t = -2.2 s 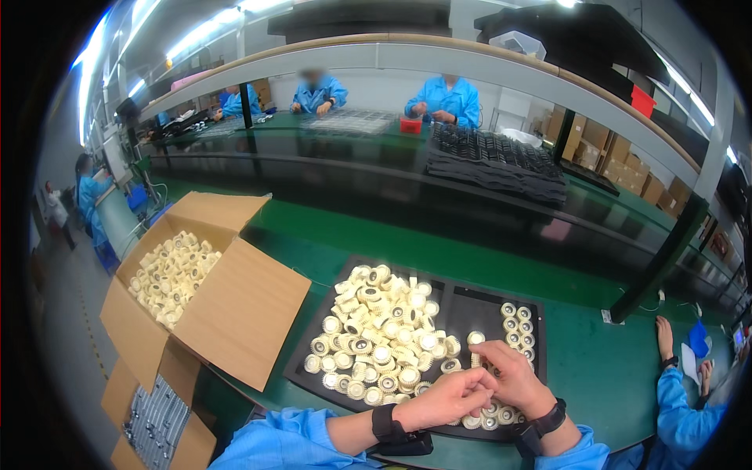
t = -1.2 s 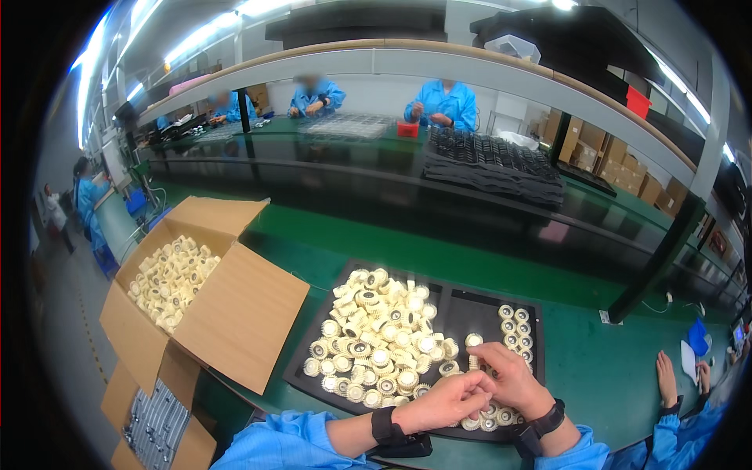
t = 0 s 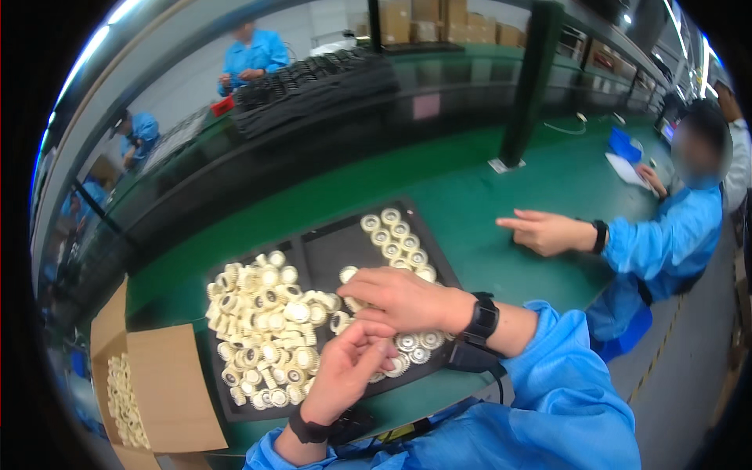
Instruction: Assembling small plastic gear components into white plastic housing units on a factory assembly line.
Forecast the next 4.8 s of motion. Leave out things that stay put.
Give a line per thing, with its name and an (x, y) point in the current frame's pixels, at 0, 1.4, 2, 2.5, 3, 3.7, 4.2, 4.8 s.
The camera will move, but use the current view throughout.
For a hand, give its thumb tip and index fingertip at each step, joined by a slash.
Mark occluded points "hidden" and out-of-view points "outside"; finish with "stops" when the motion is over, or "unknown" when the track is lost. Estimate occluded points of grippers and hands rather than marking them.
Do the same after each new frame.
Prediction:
open cardboard box of gears: (141, 394) (141, 394) (141, 394) (148, 381) (154, 418) (162, 431) (161, 428) (166, 433)
left hand: (386, 342)/(394, 333) (153, 450)/(149, 446) (183, 436)/(175, 430) (148, 416)/(149, 404) outside outside outside outside
right hand: (363, 311)/(347, 292) (378, 308)/(360, 286) (344, 298)/(328, 277) (363, 290)/(349, 271) (375, 295)/(359, 276) (377, 293)/(360, 277) (393, 286)/(372, 265) (189, 373)/(158, 350)

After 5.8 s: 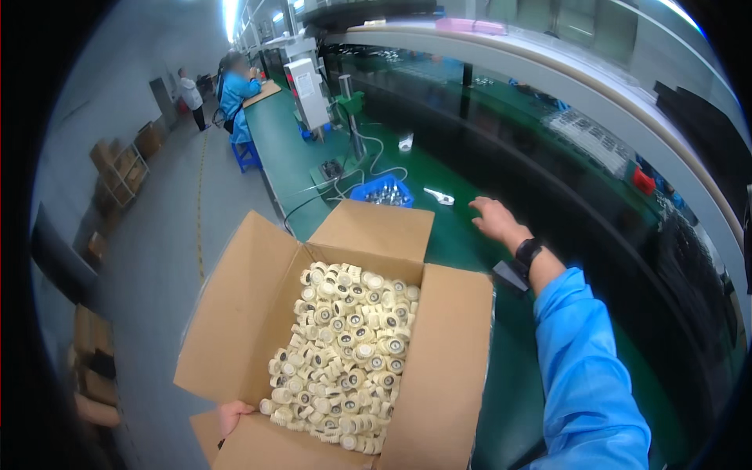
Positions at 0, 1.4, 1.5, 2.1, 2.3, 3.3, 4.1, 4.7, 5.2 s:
open cardboard box of gears: (341, 352) (336, 348) (336, 347) (335, 346) (334, 346) (337, 343) (327, 352) (394, 365) (443, 366)
white plastic housing with thin tube: (439, 196) (439, 179) (439, 179) (454, 187) (429, 170) (501, 162) (669, 305) hidden hidden
left hand: (248, 408)/(255, 400) (238, 418)/(249, 404) (238, 417)/(249, 404) (236, 415)/(249, 409) (235, 411)/(248, 408) (243, 416)/(259, 422) (241, 423)/(255, 411) (343, 456)/(358, 453) (422, 449)/(409, 426)
right hand: (478, 222)/(473, 204) (449, 181)/(453, 180) (449, 181)/(453, 179) (461, 193)/(464, 190) (436, 171)/(439, 169) (517, 168)/(519, 165) (675, 314)/(676, 313) unknown

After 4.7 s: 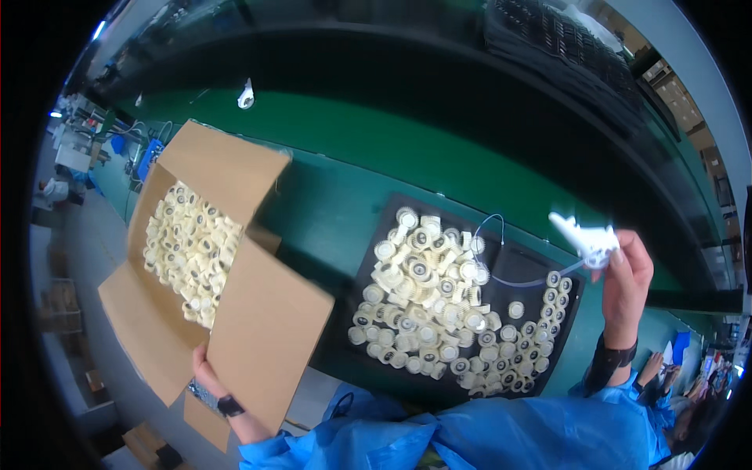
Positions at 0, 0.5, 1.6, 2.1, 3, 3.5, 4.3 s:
open cardboard box of gears: (202, 264) (222, 245) (216, 241) stops
white plastic housing with thin tube: (590, 241) (633, 258) (463, 391) (471, 369) (529, 372) (524, 367) (698, 179)
cream plastic gear: (516, 309) (516, 309) (516, 309) (523, 326) (537, 364) (521, 378) hidden
left hand: (209, 347)/(218, 339) (224, 317)/(222, 303) (448, 338)/(480, 334) (456, 309)/(497, 308) (523, 346)/(534, 329) (520, 355)/(524, 343) (506, 340)/(518, 324)
right hand: (617, 249)/(606, 240) (646, 294)/(650, 263) (547, 343)/(548, 338) (523, 307)/(521, 288) (536, 357)/(543, 334) (517, 363)/(527, 352) (679, 186)/(698, 172)

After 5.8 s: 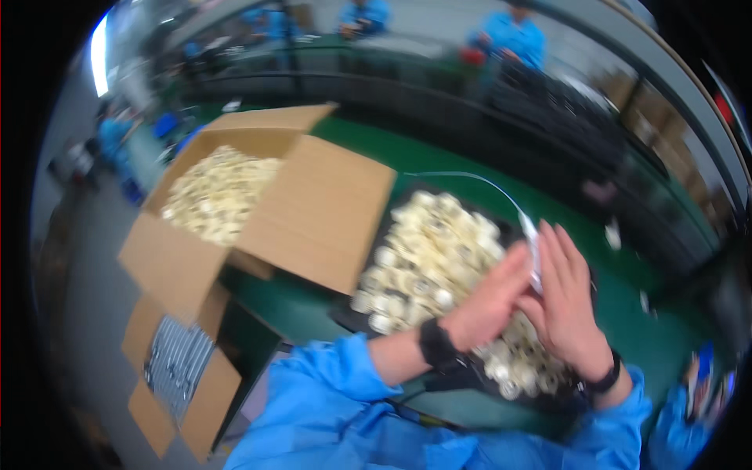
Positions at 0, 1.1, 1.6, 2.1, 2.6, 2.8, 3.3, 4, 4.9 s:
white plastic housing with thin tube: (532, 251) (524, 282) (549, 292) (532, 295) (534, 301) (537, 307) (540, 316) (609, 182) (594, 233)
cream plastic gear: hidden hidden (573, 299) (551, 307) (544, 315) (541, 323) (542, 329) hidden (596, 242)
left hand: (530, 257)/(547, 238) (523, 281)/(540, 278) (540, 288)/(565, 287) (534, 291)/(545, 289) (531, 298)/(540, 291) (533, 311)/(540, 302) (542, 316)/(542, 313) (539, 302)/(543, 299) (278, 237)/(247, 218)
right hand: (523, 300)/(544, 241) (562, 301)/(571, 287) (577, 307)/(579, 284) (553, 323)/(557, 292) (546, 331)/(552, 301) (541, 338)/(552, 312) (539, 345)/(550, 313) (602, 189)/(611, 182) (603, 275)/(604, 254)

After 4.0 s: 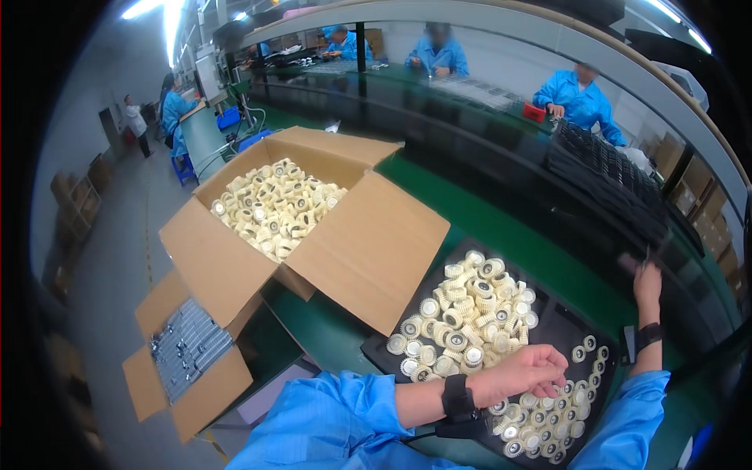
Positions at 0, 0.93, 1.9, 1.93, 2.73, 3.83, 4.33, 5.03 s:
open cardboard box of gears: (288, 217) (280, 220) (270, 220) stops
white plastic housing with thin tube: (646, 258) (624, 308) stops
left hand: (562, 369)/(565, 367) (330, 261)/(304, 236) (377, 360)/(371, 372) (378, 360)/(371, 373) (386, 372)/(377, 386) (368, 361)/(355, 378) (358, 348)/(346, 361) (358, 349)/(350, 360)
right hand: (638, 265)/(648, 258) (624, 351)/(629, 330) (610, 405)/(609, 394) (610, 404)/(609, 393) (604, 418)/(606, 406) (580, 414)/(583, 410) (570, 419)/(580, 411) (567, 421)/(574, 414)

